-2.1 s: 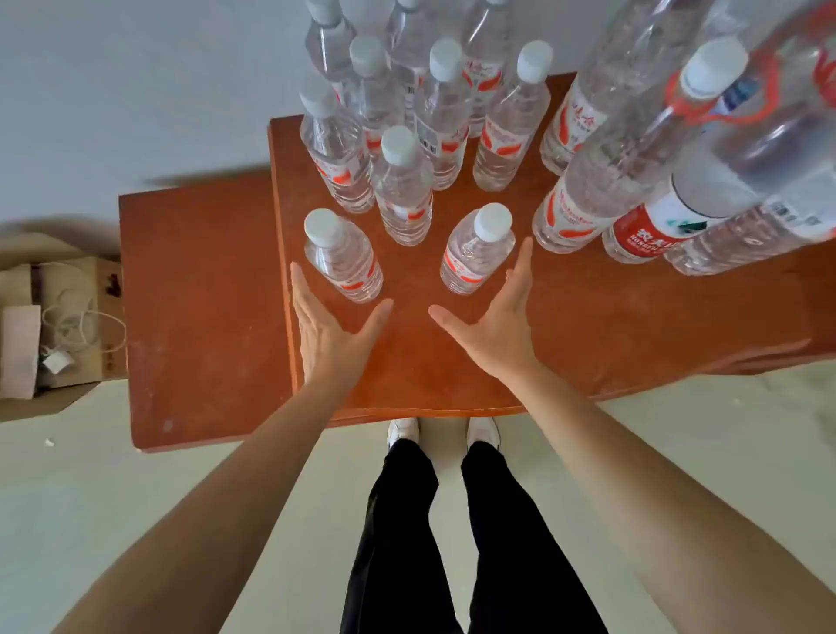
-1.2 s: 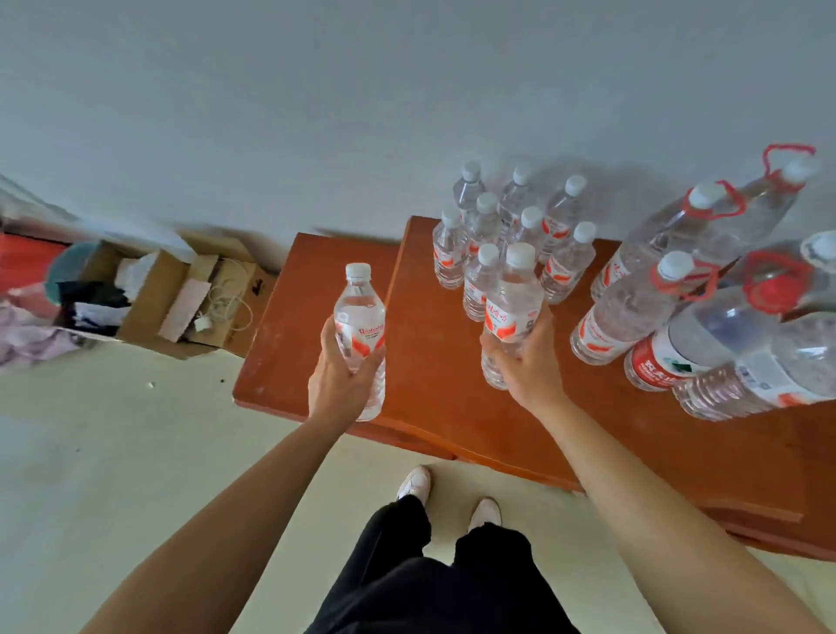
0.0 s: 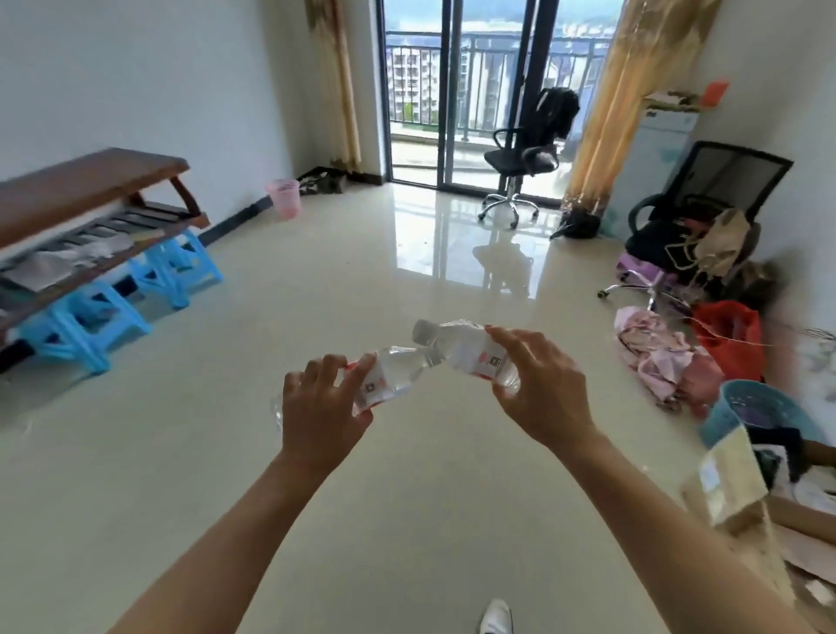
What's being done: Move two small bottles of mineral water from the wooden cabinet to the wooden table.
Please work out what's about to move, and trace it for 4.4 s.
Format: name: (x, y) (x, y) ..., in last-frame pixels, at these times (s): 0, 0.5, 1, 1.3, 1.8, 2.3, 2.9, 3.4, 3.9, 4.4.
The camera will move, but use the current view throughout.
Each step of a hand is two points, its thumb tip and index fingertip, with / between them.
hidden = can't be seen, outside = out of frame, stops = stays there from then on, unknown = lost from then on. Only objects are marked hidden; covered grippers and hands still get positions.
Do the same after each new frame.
small water bottle with white cap: (366, 384) (236, 258) (106, 225) (69, 194) (12, 145) outside outside outside stops
small water bottle with white cap: (475, 352) (314, 219) (186, 195) (152, 173) (89, 142) outside outside outside outside outside
left hand: (359, 415)/(367, 359) (249, 290)/(216, 252) (122, 240)/(81, 227) (85, 215)/(43, 193) (25, 161)/outside outside outside outside outside outside
right hand: (500, 391)/(497, 331) (330, 242)/(318, 198) (202, 215)/(180, 182) (168, 191)/(147, 160) (102, 155)/(87, 130) (12, 165)/outside outside outside outside outside

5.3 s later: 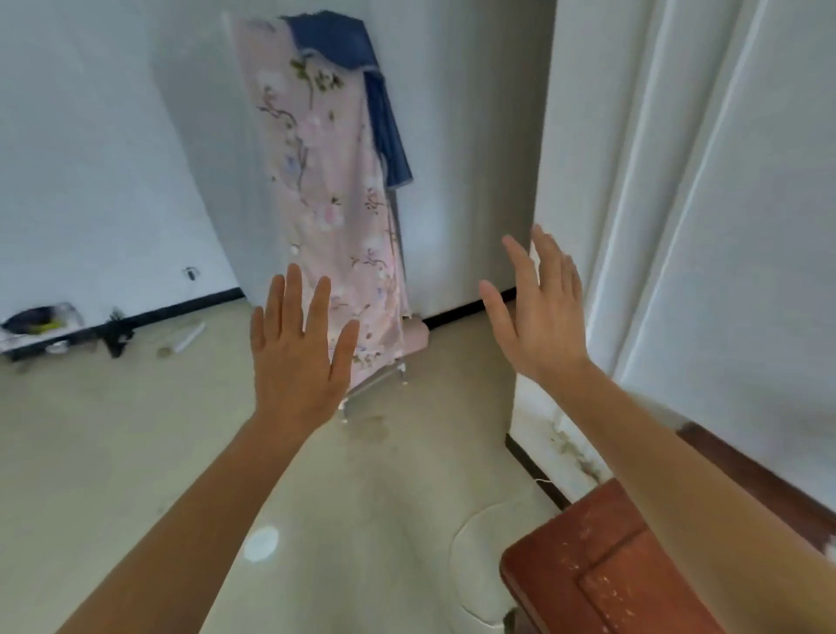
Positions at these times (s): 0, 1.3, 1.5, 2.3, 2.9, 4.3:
left hand: (348, 324)/(323, 283) outside outside unknown
right hand: (487, 282)/(507, 245) outside outside outside unknown

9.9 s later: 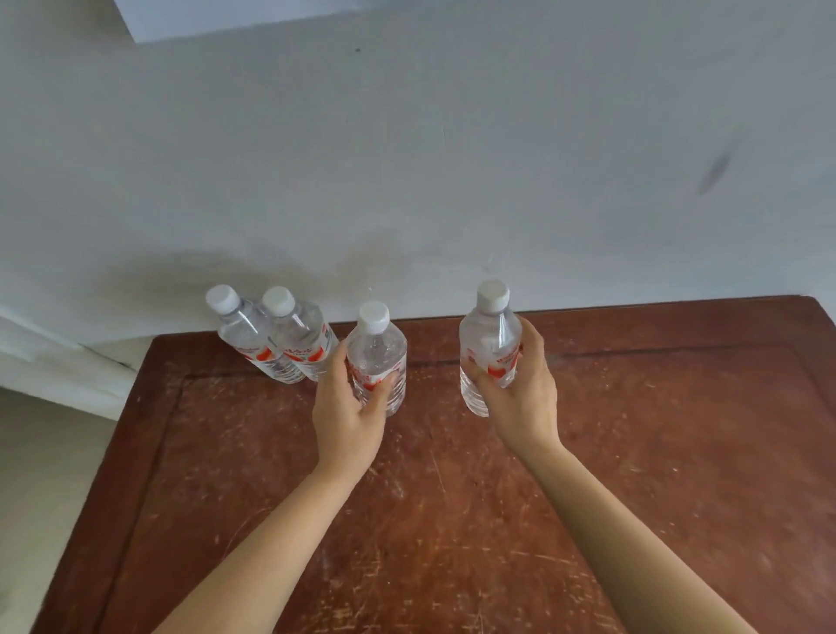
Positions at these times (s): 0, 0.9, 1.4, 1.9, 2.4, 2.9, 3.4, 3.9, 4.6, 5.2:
small water bottle with white cap: (376, 361) (375, 336) (375, 336) hidden hidden hidden hidden hidden hidden hidden
small water bottle with white cap: (490, 349) (445, 329) (445, 329) hidden hidden hidden hidden hidden hidden hidden
left hand: (394, 371)/(353, 334) (366, 358)/(358, 317) (110, 435)/(95, 395) unknown
right hand: (466, 360)/(512, 315) (435, 362)/(459, 304) (302, 316)/(334, 241) unknown

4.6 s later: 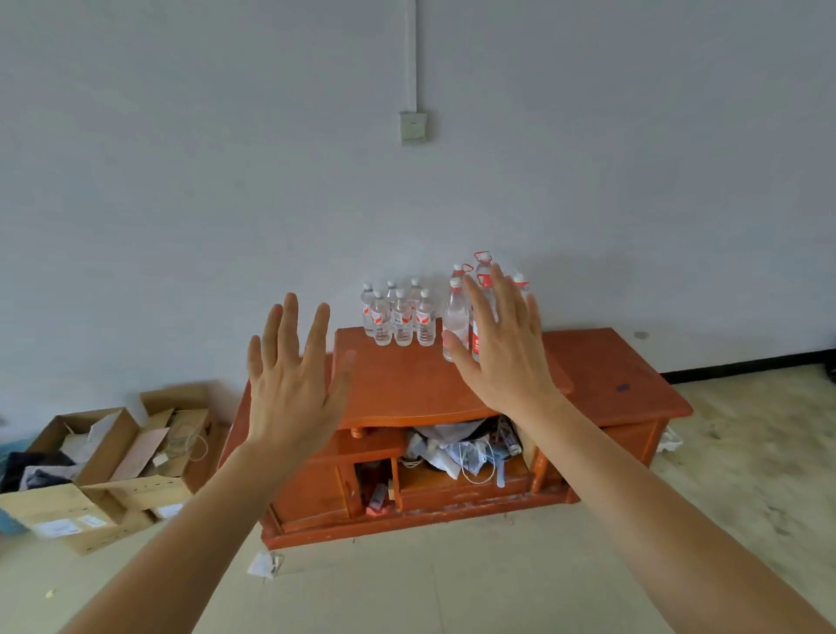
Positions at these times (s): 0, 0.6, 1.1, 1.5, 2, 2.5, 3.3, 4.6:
small water bottle with white cap: (381, 319) (381, 319) (381, 319) (381, 319) (378, 321) (364, 323) (150, 303) hidden
small water bottle with white cap: (426, 319) (426, 319) (426, 319) (426, 319) (424, 320) (402, 326) (229, 243) hidden
left hand: (346, 353)/(319, 307) (379, 241)/(371, 224) (383, 274)/(370, 266) (388, 297)/(370, 295) (382, 321)/(371, 305) (370, 318)/(353, 307) (177, 315)/(142, 273) unknown
right hand: (447, 330)/(469, 279) (432, 235)/(438, 205) (411, 263)/(424, 243) (411, 306)/(439, 290) (412, 319)/(427, 306) (394, 320)/(402, 310) (237, 261)/(230, 209) unknown

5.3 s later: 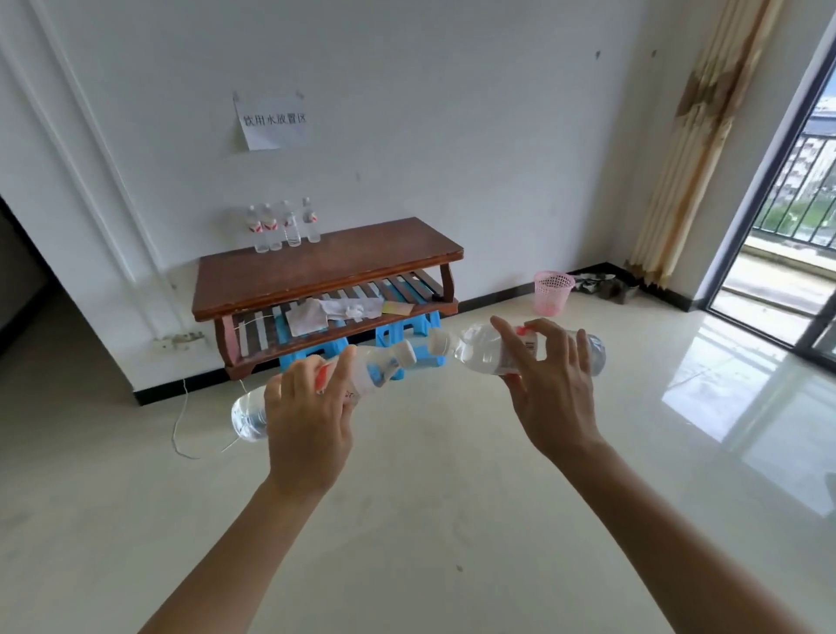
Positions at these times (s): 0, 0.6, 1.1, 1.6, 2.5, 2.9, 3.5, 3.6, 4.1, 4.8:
small water bottle with white cap: (324, 388) (312, 244) (293, 208) (327, 191) (330, 200) (330, 212) (331, 217) (331, 217) (331, 217) hidden
small water bottle with white cap: (515, 349) (413, 222) (367, 194) (381, 187) (359, 200) (353, 211) (351, 213) (351, 213) (351, 213) hidden
left hand: (346, 398)/(341, 349) (324, 252)/(320, 220) (301, 215)/(298, 190) (334, 198)/(327, 178) (336, 197)/(326, 195) (335, 207)/(323, 208) (333, 208)/(321, 205) (330, 204)/(321, 202) (278, 176)/(263, 179) (166, 231)/(133, 241)
right hand: (506, 373)/(505, 313) (416, 236)/(405, 200) (371, 203)/(360, 177) (380, 196)/(376, 175) (353, 197)/(362, 191) (348, 208)/(357, 204) (347, 212)/(354, 202) (349, 207)/(357, 195) (299, 169)/(294, 162) (141, 233)/(111, 228)

